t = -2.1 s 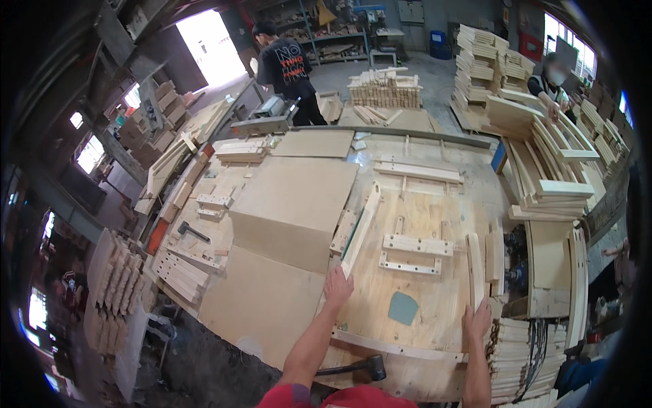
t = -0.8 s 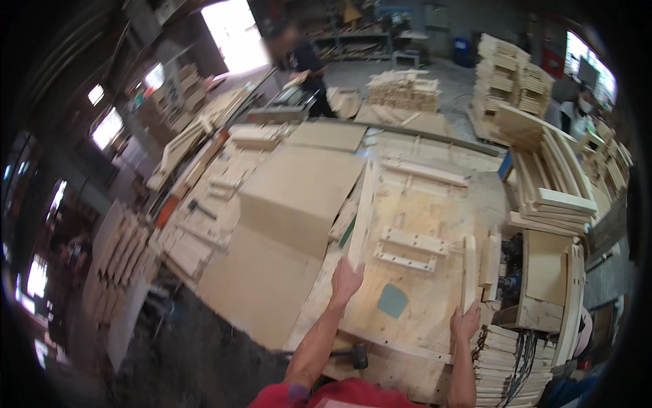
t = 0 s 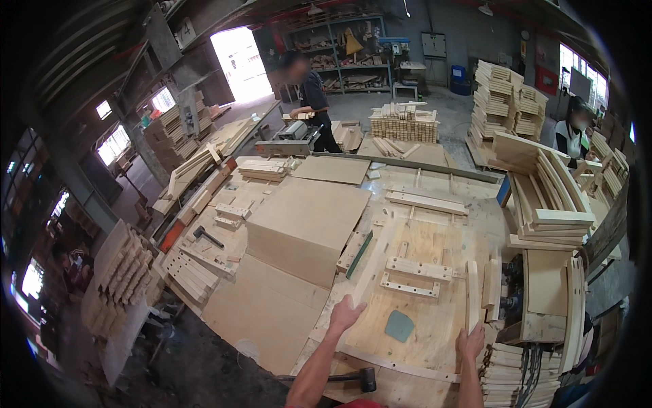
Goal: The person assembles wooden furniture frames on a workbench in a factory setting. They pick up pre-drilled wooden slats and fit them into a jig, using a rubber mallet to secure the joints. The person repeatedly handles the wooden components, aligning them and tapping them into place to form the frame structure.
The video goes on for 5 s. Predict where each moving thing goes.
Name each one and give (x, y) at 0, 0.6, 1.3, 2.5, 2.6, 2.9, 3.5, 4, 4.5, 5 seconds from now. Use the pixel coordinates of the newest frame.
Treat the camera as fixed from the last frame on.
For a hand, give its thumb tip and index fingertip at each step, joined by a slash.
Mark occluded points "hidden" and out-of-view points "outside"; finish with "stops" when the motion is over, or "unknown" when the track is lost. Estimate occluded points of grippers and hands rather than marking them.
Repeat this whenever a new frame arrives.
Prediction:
curved wooden side rail with slots: (370, 265) (396, 257) (373, 253) (365, 259) (367, 257) (365, 261) (367, 257) (367, 257) (373, 250) (373, 250)
wide flat wooden cross slat: (428, 202) (428, 202) (428, 202) (456, 212) (464, 225) (450, 245) (429, 249) (429, 249) (428, 248) (426, 258)
left hand: (365, 302)/(351, 299) (387, 282)/(373, 277) (359, 301)/(350, 295) (357, 298)/(347, 288) (354, 301)/(346, 291) (353, 300)/(343, 291) (357, 304)/(346, 297) (355, 303)/(345, 291) (430, 254)/(427, 238) (433, 263)/(432, 252)
right hand: (464, 331)/(480, 321) (465, 333)/(482, 323) (453, 235)/(457, 215) (476, 217)/(468, 204) (482, 231)/(474, 217) (464, 254)/(456, 239) (446, 251)/(441, 241) (460, 270)/(471, 250) (469, 326)/(483, 323) (470, 328)/(486, 324)

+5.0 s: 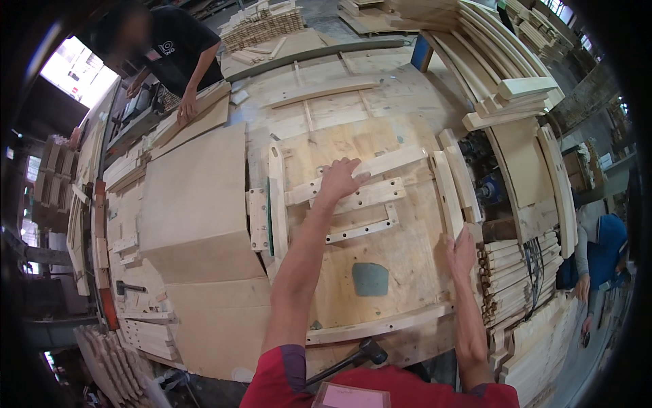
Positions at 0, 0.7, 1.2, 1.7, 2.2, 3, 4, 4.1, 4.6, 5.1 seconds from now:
curved wooden side rail with slots: (278, 219) (278, 219) (278, 219) (281, 221) (281, 242) (281, 242) (281, 242) (281, 242) (283, 230) (286, 231)
curved wooden side rail with slots: (449, 201) (453, 203) (453, 213) (455, 223) stops
wide flat wooden cross slat: (357, 172) (370, 176) (365, 178) (359, 182) (361, 176) stops
thin rounded wooden rod: hidden hidden hidden hidden hidden (490, 276) (373, 230) (376, 218) (362, 218) (359, 222)
left hand: (368, 176)/(359, 160) (362, 182)/(355, 165) (303, 241)/(275, 230) (297, 280)/(274, 264) (270, 294)/(240, 283) (395, 302)/(391, 281) (324, 248)/(334, 244) (324, 258)/(326, 251) (297, 287)/(279, 277) (299, 293)/(282, 279)
right hand: (449, 236)/(466, 224) (449, 237)/(465, 221) (428, 226)/(446, 205) (340, 186)/(348, 178) (394, 229)/(392, 222) (440, 281)/(454, 277) (359, 243)/(352, 229) (361, 230)/(356, 218) (341, 235)/(335, 222) (314, 240)/(310, 232)

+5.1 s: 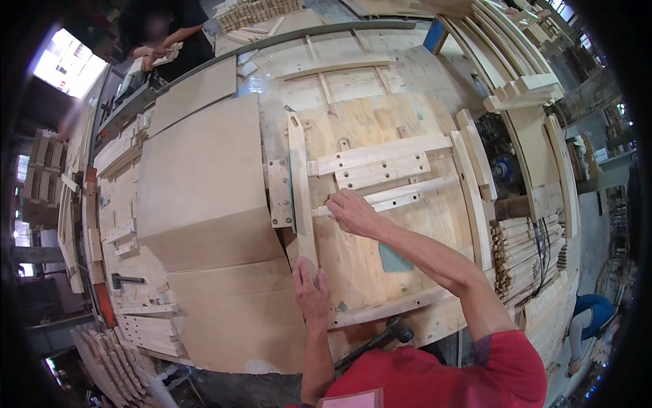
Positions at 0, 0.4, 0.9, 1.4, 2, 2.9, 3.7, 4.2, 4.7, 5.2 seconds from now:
curved wooden side rail with slots: (304, 207) (304, 193) stops
curved wooden side rail with slots: (473, 199) (473, 199) (467, 192) (469, 192) (464, 187) (462, 188) (458, 188) (454, 189) (447, 191) (457, 190)
thin rounded wooden rod: (382, 196) (396, 192) (396, 192) (396, 192) (396, 192) (387, 192) (384, 193) stops
left hand: (320, 273)/(301, 259) (348, 197)/(332, 176) (393, 151)/(383, 140) (396, 151)/(386, 142) (393, 150)/(381, 143) (438, 187)/(432, 178) (435, 188)/(428, 179) (431, 174)/(424, 158) (386, 151)/(373, 150) (389, 144)/(376, 145)
right hand: (334, 216)/(330, 207) (391, 213)/(404, 193) (460, 224)/(478, 217) (463, 224)/(478, 216) (459, 223)/(476, 212) (456, 225)/(474, 216) (453, 228)/(471, 217) (449, 228)/(467, 217) (446, 231)/(464, 220) (453, 226)/(466, 217)

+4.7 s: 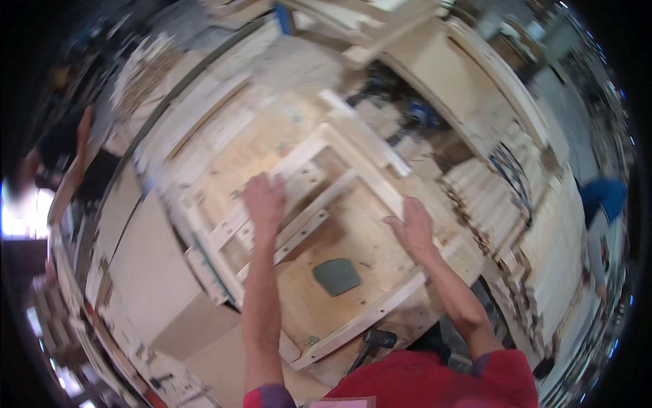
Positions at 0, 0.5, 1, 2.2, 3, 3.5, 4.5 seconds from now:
curved wooden side rail with slots: (221, 267) (221, 267) (221, 267) outside outside stops
curved wooden side rail with slots: (372, 175) (385, 168) (386, 172) (431, 26) outside stops
wide flat wooden cross slat: (269, 186) (278, 180) (280, 180) outside outside stops
thin rounded wooden rod: (301, 219) (301, 219) (301, 219) outside hidden hidden hidden
bundle of slotted wooden rails: (561, 244) (561, 244) (561, 244) (561, 244) (561, 244) (563, 254) (452, 361)
left hand: (284, 174)/(273, 179) (281, 167)/(273, 173) (281, 173)/(270, 177) (295, 147)/(250, 103) (403, 260)/(391, 239) (533, 281)/(529, 256) (425, 397)/(406, 373)
right hand: (389, 219)/(404, 198) (394, 211)/(406, 193) (396, 213)/(408, 195) (424, 9)/(417, 17) (507, 231)/(506, 225) (541, 293)/(527, 288) (450, 392)/(445, 369)

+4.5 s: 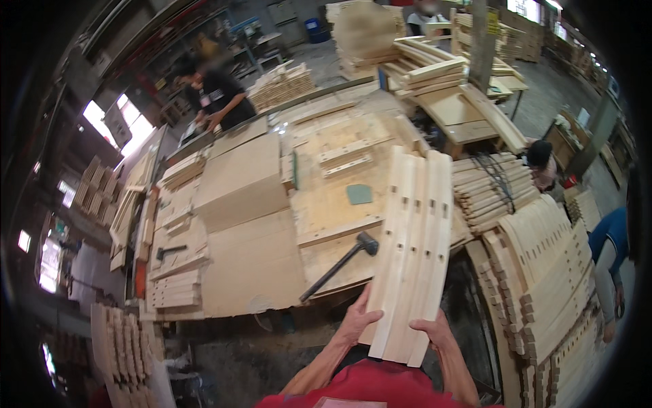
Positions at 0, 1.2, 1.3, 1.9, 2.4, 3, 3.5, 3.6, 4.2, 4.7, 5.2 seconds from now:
bundle of slotted wooden rails: (413, 253) (272, 265) (279, 262) hidden hidden (273, 268) stops
curved wooden side rail with slots: (566, 270) (566, 270) (566, 270) (566, 270) (569, 277) (520, 283) (297, 260) (254, 274) (259, 264) (259, 264) hidden
curved wooden side rail with slots: (569, 282) (569, 282) (569, 282) (569, 282) (576, 289) (527, 286) (364, 231) (342, 234) (278, 247) (283, 234) (281, 188)
curved wooden side rail with slots: (573, 292) (573, 292) (573, 292) (573, 292) (579, 300) (534, 291) (377, 225) (352, 226) (284, 237) (326, 216) (380, 178)
left hand: (383, 314)/(373, 284) (274, 316)/(269, 303) (274, 316)/(270, 304) (427, 298)/(428, 287) (519, 300)/(512, 299) (492, 318)/(487, 305) (324, 320)/(309, 307) (280, 322)/(267, 312) (277, 295)/(269, 289) (298, 273)/(291, 261) (298, 220)/(287, 217)
right hand: (410, 325)/(411, 300) (290, 316)/(303, 318) (290, 316)/(302, 319) (480, 317)/(475, 316) (513, 308)/(507, 305) (488, 316)/(487, 306) (383, 304)/(380, 289) (364, 305)/(362, 291) (299, 305)/(301, 294) (331, 288)/(339, 278) (373, 239)/(378, 230)

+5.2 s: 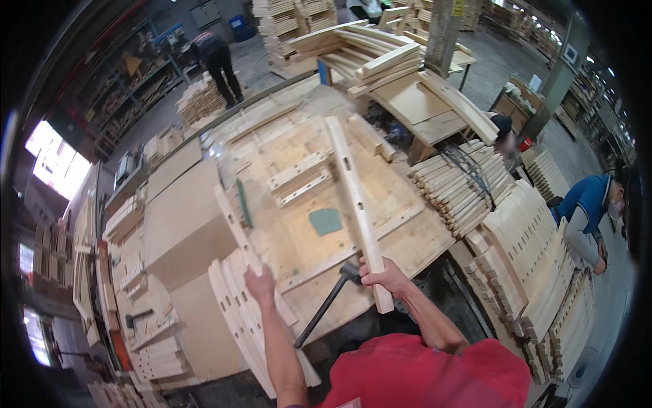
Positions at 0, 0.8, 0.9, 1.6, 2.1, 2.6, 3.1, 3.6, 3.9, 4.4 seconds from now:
curved wooden side rail with slots: (238, 235) (259, 216) (251, 214) (252, 215) (252, 215) (252, 215) (254, 209) (251, 233) (256, 229) (263, 253)
curved wooden side rail with slots: (359, 212) (359, 167) (349, 171) (227, 256) (214, 253) (229, 258) stops
curved wooden side rail with slots: (457, 106) (457, 106) (457, 106) (457, 106) (457, 106) (457, 106) (441, 108) (365, 163) hidden hidden
left hand: (266, 265)/(253, 262) (278, 236)/(256, 233) (272, 226)/(251, 226) (267, 265)/(243, 266) (245, 274)/(212, 275) (273, 247)/(248, 239) (277, 239)/(254, 233) (275, 248)/(253, 243) (269, 247)/(257, 242) (301, 276)/(280, 278)
right hand: (362, 278)/(363, 264) (390, 222)/(380, 209) (386, 224)/(374, 211) (291, 305)/(276, 280) (367, 143)/(368, 139) (449, 103)/(452, 97) (456, 132)/(452, 125) (382, 168)/(381, 163) (349, 183)/(348, 166) (289, 233)/(281, 217)

